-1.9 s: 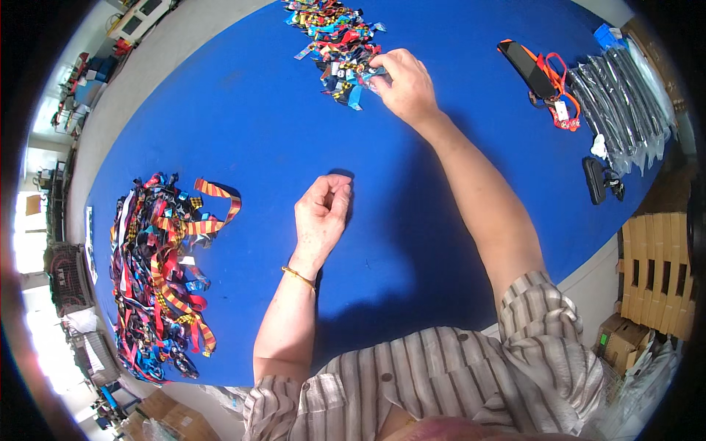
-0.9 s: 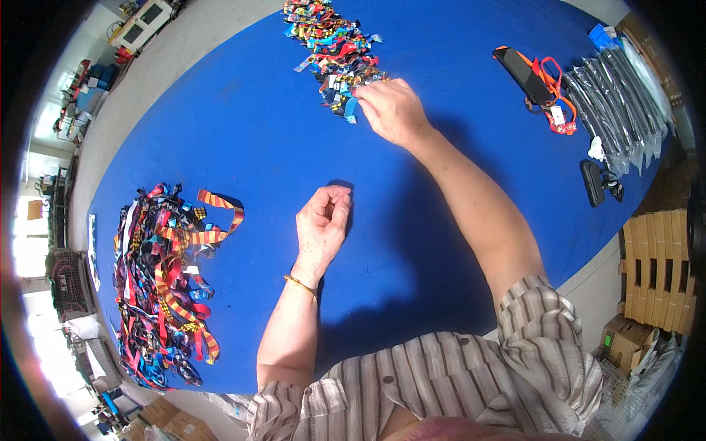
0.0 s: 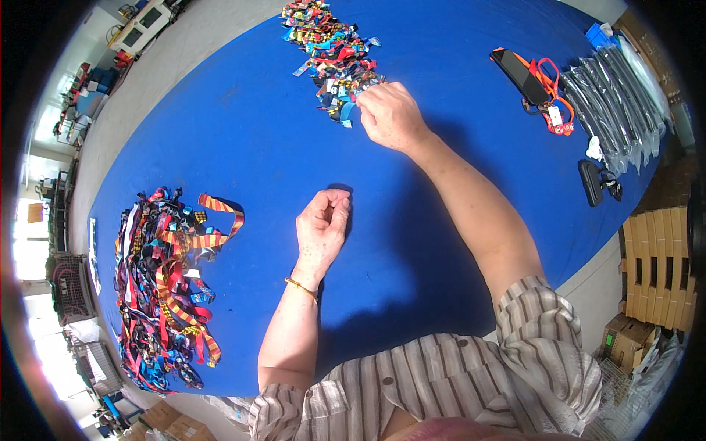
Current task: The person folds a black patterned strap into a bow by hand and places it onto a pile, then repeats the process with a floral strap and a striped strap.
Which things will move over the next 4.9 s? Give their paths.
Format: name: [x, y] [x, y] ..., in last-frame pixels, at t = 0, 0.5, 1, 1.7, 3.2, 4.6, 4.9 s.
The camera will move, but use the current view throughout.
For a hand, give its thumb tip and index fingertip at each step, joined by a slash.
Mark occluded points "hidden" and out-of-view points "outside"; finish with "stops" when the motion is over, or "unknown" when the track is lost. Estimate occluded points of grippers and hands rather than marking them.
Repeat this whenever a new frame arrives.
red and yellow striped strap: [234, 229] [234, 229] [234, 229] [234, 229] [234, 229] [224, 227] [281, 220]
left hand: [346, 201]/[346, 197] [345, 202]/[345, 197] [345, 201]/[346, 197] [345, 201]/[345, 197] [347, 198]/[349, 196] [252, 206]/[242, 203] [322, 201]/[321, 193]
right hand: [367, 107]/[364, 105] [360, 133]/[357, 133] [372, 99]/[370, 92] [362, 103]/[358, 100] [348, 160]/[343, 160] [351, 161]/[347, 156] [346, 188]/[321, 180]

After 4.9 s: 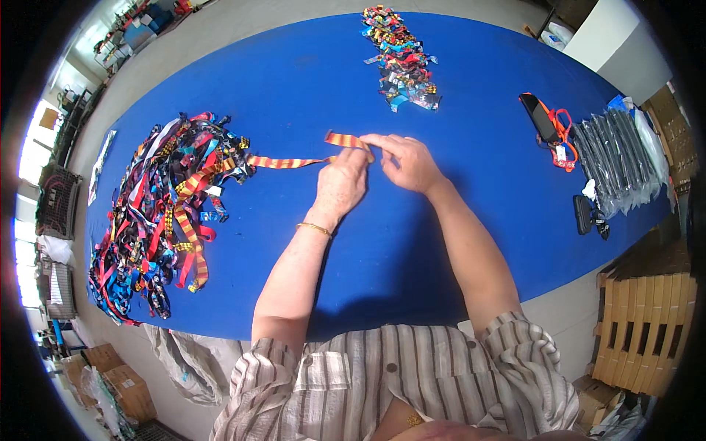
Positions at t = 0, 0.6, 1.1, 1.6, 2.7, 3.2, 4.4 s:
red and yellow striped strap: [329, 159] [383, 138] [377, 139] [366, 158] [370, 151] [366, 156] [374, 168]
left hand: [361, 163]/[362, 157] [342, 151]/[339, 151] [333, 145]/[335, 151] [338, 150]/[343, 152] [361, 155]/[365, 150] [363, 159]/[371, 156] [369, 161]/[366, 170]
right hand: [386, 156]/[369, 142] [446, 119]/[446, 122] [430, 123]/[434, 110] [373, 164]/[368, 163] [377, 152]/[359, 140] [368, 157]/[357, 146] [372, 144]/[375, 133]

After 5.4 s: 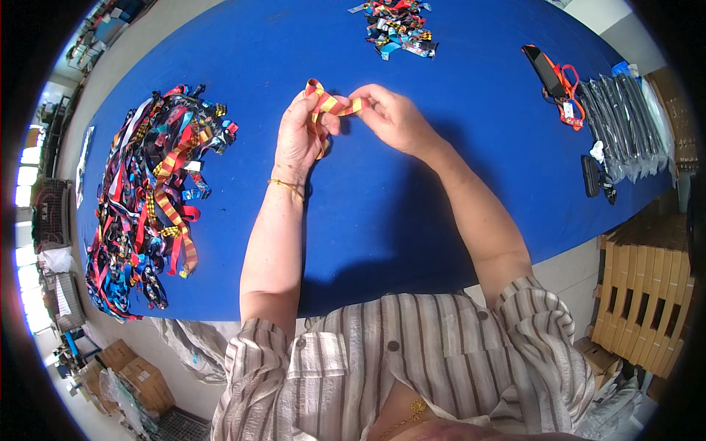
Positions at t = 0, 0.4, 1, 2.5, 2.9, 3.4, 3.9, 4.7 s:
red and yellow striped strap: [331, 106] [339, 111] [345, 113] [349, 105] [343, 94] [346, 102] [345, 115] [347, 106]
left hand: [313, 92]/[322, 91] [309, 98]/[329, 96] [328, 99]/[339, 103] [328, 94]/[341, 94] [311, 90]/[325, 84] [314, 90]/[328, 89] [321, 95]/[335, 93] [320, 90]/[332, 88]
right hand: [362, 112]/[357, 100] [360, 101]/[351, 110] [362, 99]/[353, 107] [375, 83]/[367, 82] [380, 80]/[369, 79] [375, 83]/[367, 84] [365, 92]/[354, 98] [367, 94]/[356, 95]

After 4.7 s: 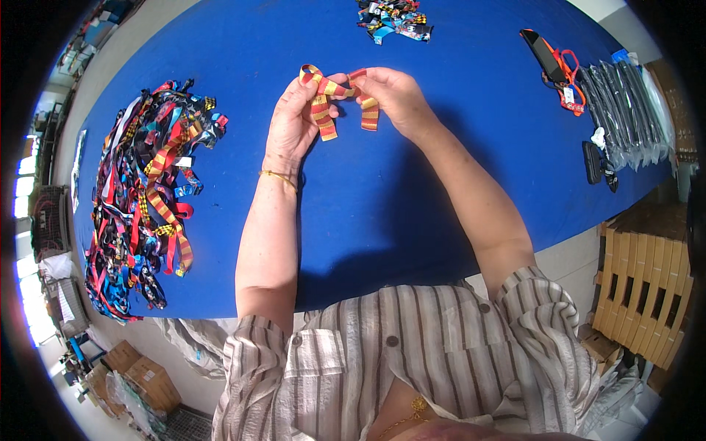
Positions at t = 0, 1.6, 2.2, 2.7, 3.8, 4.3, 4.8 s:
red and yellow striped strap: [339, 93] [342, 104] [346, 104] [351, 105] [345, 97] [335, 103] [340, 101]
left hand: [309, 78]/[322, 75] [321, 89]/[320, 87] [334, 96]/[345, 87] [344, 96]/[345, 94] [334, 89]/[335, 94] [324, 88]/[327, 92] [336, 97]/[328, 95]
right hand: [359, 80]/[347, 82] [357, 79]/[359, 74] [355, 88]/[357, 83] [354, 83]/[352, 84] [356, 83]/[358, 81] [351, 106]/[351, 101] [356, 101]/[352, 92]

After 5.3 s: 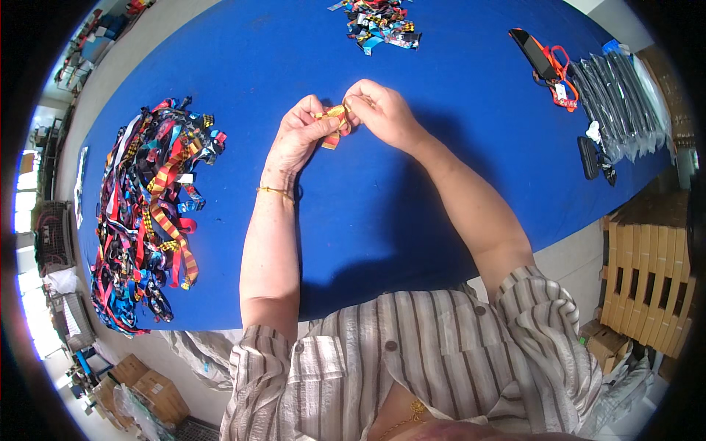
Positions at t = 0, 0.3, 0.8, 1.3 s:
red and yellow striped strap: [336, 117] [340, 114] [343, 110] [348, 104]
right hand: [349, 101]/[347, 104] [346, 111]/[343, 106] stops

